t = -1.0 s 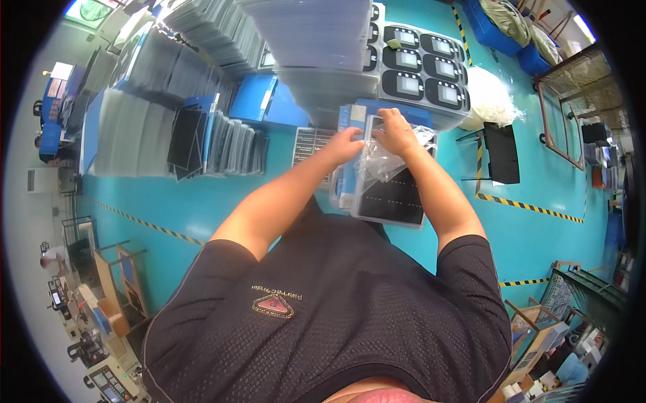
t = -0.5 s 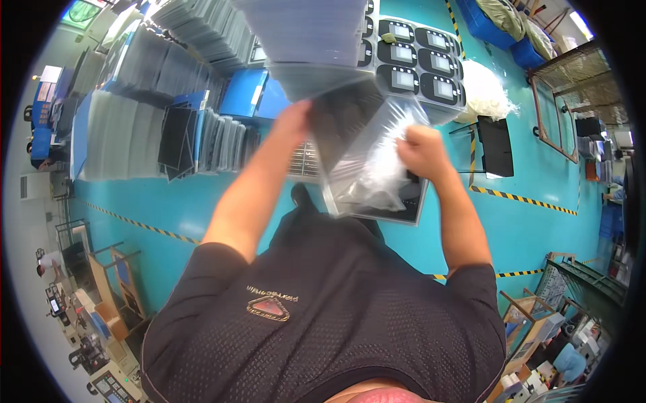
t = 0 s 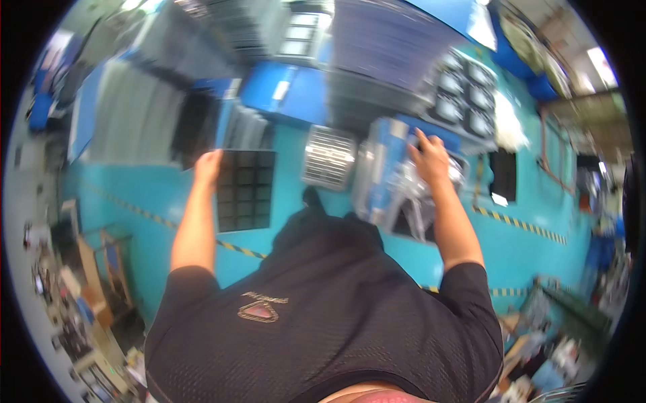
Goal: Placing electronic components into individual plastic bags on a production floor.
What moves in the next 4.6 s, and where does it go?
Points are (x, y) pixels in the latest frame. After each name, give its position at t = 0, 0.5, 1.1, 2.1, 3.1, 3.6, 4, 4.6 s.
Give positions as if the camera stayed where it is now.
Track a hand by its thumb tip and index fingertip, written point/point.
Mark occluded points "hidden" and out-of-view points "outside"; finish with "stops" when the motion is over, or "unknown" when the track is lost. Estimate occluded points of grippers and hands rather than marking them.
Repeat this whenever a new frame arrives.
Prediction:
black compartment tray: (245, 189) (190, 133) (191, 138) (191, 138) hidden hidden hidden hidden
black compartment tray: (419, 205) (419, 205) (419, 205) (260, 188) (219, 137) hidden hidden hidden
crumpled clear plastic bag: (417, 185) (413, 194) (420, 182) (445, 182) hidden hidden hidden hidden
left hand: (219, 150)/(222, 157) (170, 114)/(155, 111) (307, 175)/(304, 161) (214, 177)/(221, 175) (189, 301)/(192, 303) (143, 258)/(148, 256) (106, 257)/(110, 258) (88, 233)/(90, 234)
right hand: (413, 147)/(419, 131) (421, 148)/(423, 142) (422, 137)/(425, 135) (466, 139)/(471, 145) (239, 199)/(243, 195) (115, 186)/(118, 185) (103, 176)/(105, 175) (63, 191)/(64, 190)

